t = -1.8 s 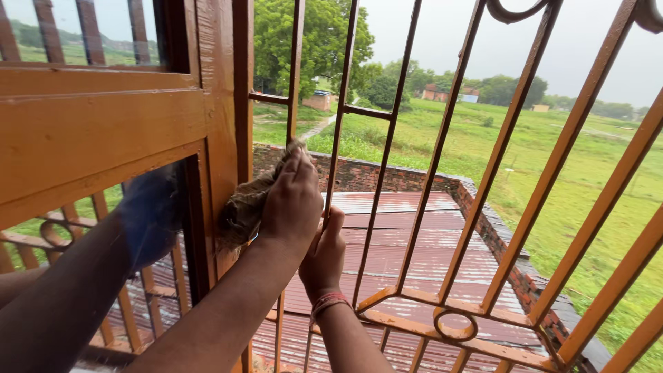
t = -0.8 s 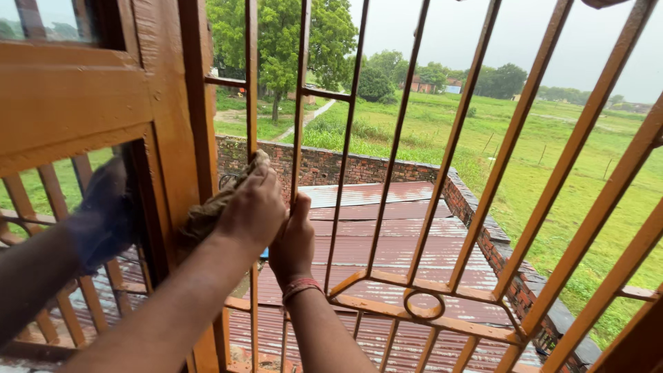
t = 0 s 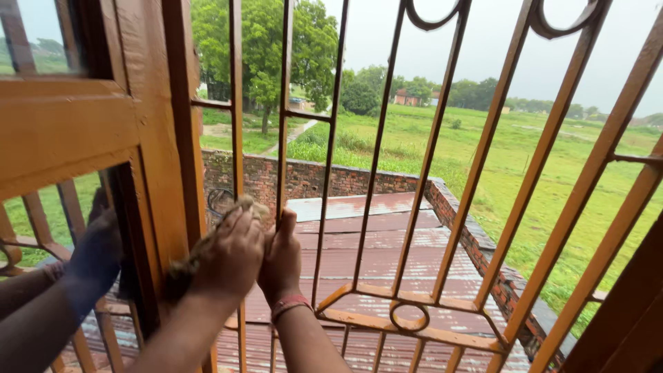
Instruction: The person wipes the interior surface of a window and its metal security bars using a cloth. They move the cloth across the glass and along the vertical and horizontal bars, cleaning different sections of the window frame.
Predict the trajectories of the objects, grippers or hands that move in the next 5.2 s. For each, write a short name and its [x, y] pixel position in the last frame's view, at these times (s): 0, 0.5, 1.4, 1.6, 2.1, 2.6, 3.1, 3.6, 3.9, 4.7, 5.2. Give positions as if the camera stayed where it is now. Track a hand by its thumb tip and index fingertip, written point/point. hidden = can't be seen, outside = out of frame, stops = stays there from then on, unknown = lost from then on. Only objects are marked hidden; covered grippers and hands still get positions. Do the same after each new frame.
olive-brown cleaning cloth: [212, 240] [247, 218] [247, 228] [269, 241] [325, 284] [230, 336] [295, 360] outside outside [241, 223] [214, 189]
wooden window shutter with tinted glass panes: [630, 316] [630, 316] [630, 316] [630, 316] [630, 316] [459, 217] [537, 177] outside outside outside hidden
left hand: [256, 230]/[254, 217] [276, 225]/[273, 203] [268, 242]/[270, 205] [265, 251]/[262, 212] [346, 221]/[341, 182] [343, 268]/[338, 246] [425, 272]/[425, 251] unknown
right hand: [265, 224]/[273, 221] [297, 223]/[282, 204] [290, 228]/[274, 212] [282, 232]/[264, 237] [403, 176]/[384, 195] [338, 256]/[319, 226] [464, 369]/[460, 347] outside outside [304, 224]/[287, 188] [271, 210]/[275, 177]

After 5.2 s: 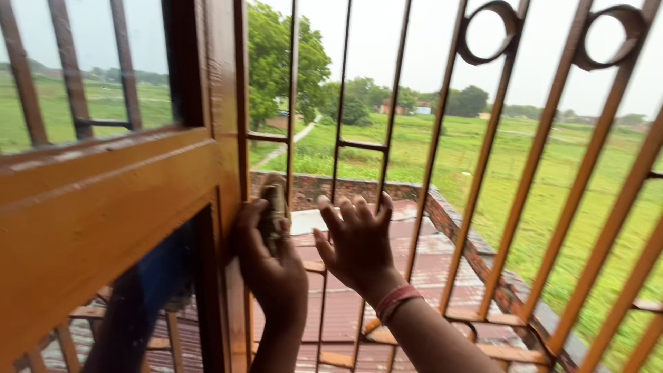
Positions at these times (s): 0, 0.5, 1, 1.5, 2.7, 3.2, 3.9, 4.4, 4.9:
olive-brown cleaning cloth: [271, 212] [283, 221] [296, 236] [302, 251] [307, 299] [289, 320] [312, 260] [298, 321] [335, 298]
left hand: [284, 222]/[263, 206] [294, 216]/[279, 220] [318, 280]/[303, 246] [309, 265]/[320, 254] [310, 242]/[311, 246] [315, 267]/[315, 256] [305, 265]/[316, 261] [300, 300]/[300, 275] [289, 262]/[297, 256]
right hand: [318, 231]/[323, 198] [329, 225]/[325, 203] [331, 219]/[324, 198] [333, 223]/[322, 201] [334, 217]/[318, 191] [331, 216]/[317, 189] [331, 211]/[316, 186] [329, 220]/[314, 196] [326, 222]/[314, 195]

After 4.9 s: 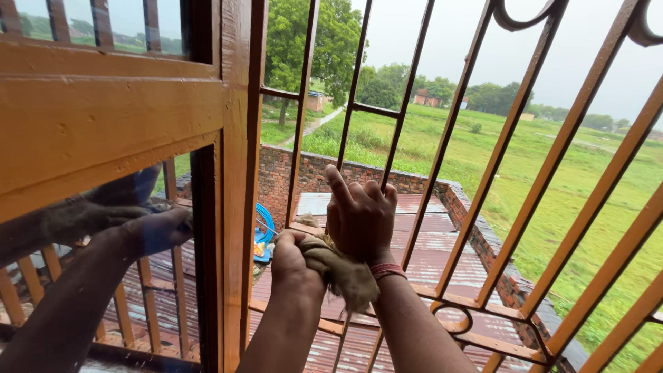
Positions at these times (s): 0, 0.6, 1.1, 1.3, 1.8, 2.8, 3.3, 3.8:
olive-brown cleaning cloth: [340, 271] [327, 278] [290, 294] [261, 268] [286, 246] [283, 256] [282, 297] [284, 259]
left hand: [298, 231]/[307, 226] [300, 244]/[304, 244] [273, 280]/[278, 263] [265, 259]/[250, 244] [291, 241]/[278, 230] [289, 247]/[280, 238] [290, 290]/[286, 285] [287, 253]/[281, 246]
right hand: [340, 194]/[330, 165] [337, 191]/[328, 166] [335, 191]/[326, 166] [337, 192]/[327, 167] [337, 195]/[325, 167] [328, 200]/[321, 172] [311, 256]/[314, 221] [314, 257]/[311, 221]

